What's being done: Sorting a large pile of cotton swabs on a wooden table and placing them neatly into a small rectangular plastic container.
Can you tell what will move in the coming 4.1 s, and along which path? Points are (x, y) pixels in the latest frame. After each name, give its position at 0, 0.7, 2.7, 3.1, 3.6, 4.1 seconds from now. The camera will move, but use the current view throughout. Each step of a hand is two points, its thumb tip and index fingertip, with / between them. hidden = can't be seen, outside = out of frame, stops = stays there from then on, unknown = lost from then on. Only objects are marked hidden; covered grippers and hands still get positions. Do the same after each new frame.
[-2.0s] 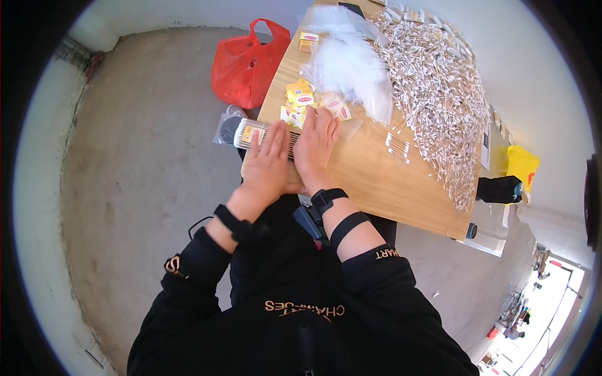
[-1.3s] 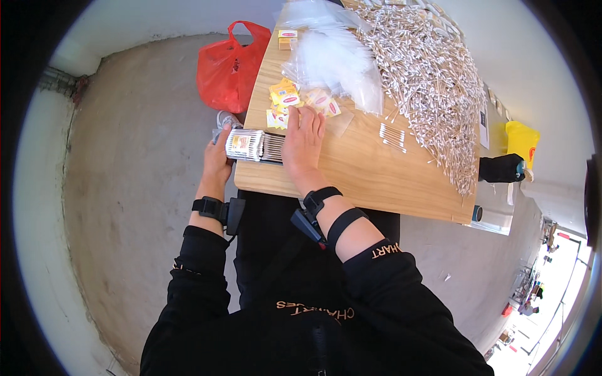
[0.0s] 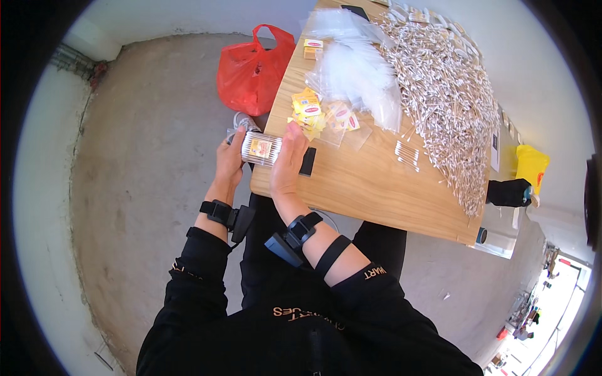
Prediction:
small clear swab bag with yellow label: (260, 149) (259, 148) (346, 208) (358, 200) (379, 184) (380, 199)
left hand: (243, 128)/(249, 132) (220, 146)/(229, 154) (355, 205)/(356, 195) (364, 194)/(366, 184) (382, 182)/(384, 175) (378, 204)/(377, 192)
right hand: (287, 135)/(290, 123) (285, 134)/(286, 119) (368, 225)/(373, 217) (380, 216)/(386, 203) (392, 205)/(397, 197) (389, 206)/(392, 202)

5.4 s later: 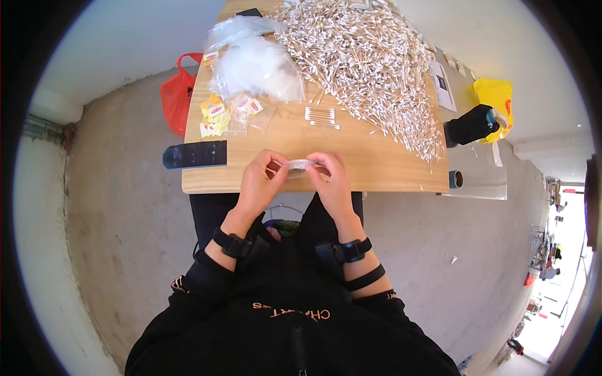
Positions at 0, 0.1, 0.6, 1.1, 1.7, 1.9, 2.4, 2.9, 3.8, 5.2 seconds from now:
small clear swab bag with yellow label: (298, 166) (295, 169) (293, 170) (292, 171) (289, 173) (291, 176) (287, 176) (286, 172) (288, 170) (281, 169)
left hand: (288, 167)/(286, 162) (291, 169)/(288, 162) (285, 173)/(283, 164) (280, 172)/(280, 169) (283, 167)/(280, 168) (287, 166)/(286, 169) (282, 166)/(279, 173) (280, 174)/(278, 167) (281, 171)/(281, 168) (279, 178)/(278, 162)
right hand: (309, 167)/(310, 158) (306, 170)/(306, 162) (307, 171)/(307, 165) (306, 173)/(306, 167) (298, 168)/(297, 168) (295, 165)/(290, 170) (295, 162)/(286, 171) (294, 172)/(295, 168) (298, 171)/(299, 167) (288, 175)/(289, 169)

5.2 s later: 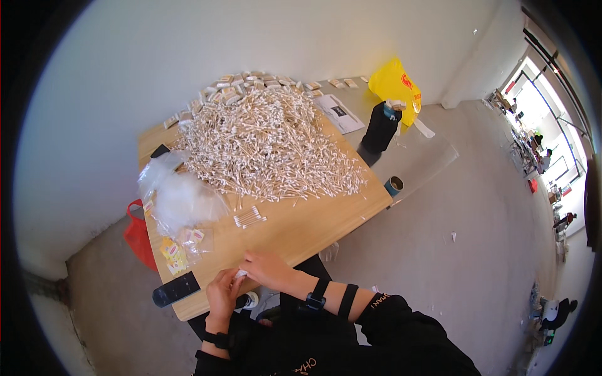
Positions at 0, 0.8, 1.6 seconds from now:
left hand: (244, 281)/(236, 269) (120, 330)/(108, 293) (86, 326)/(84, 285)
right hand: (249, 275)/(247, 271) (327, 228)/(326, 223) (327, 252)/(326, 247)

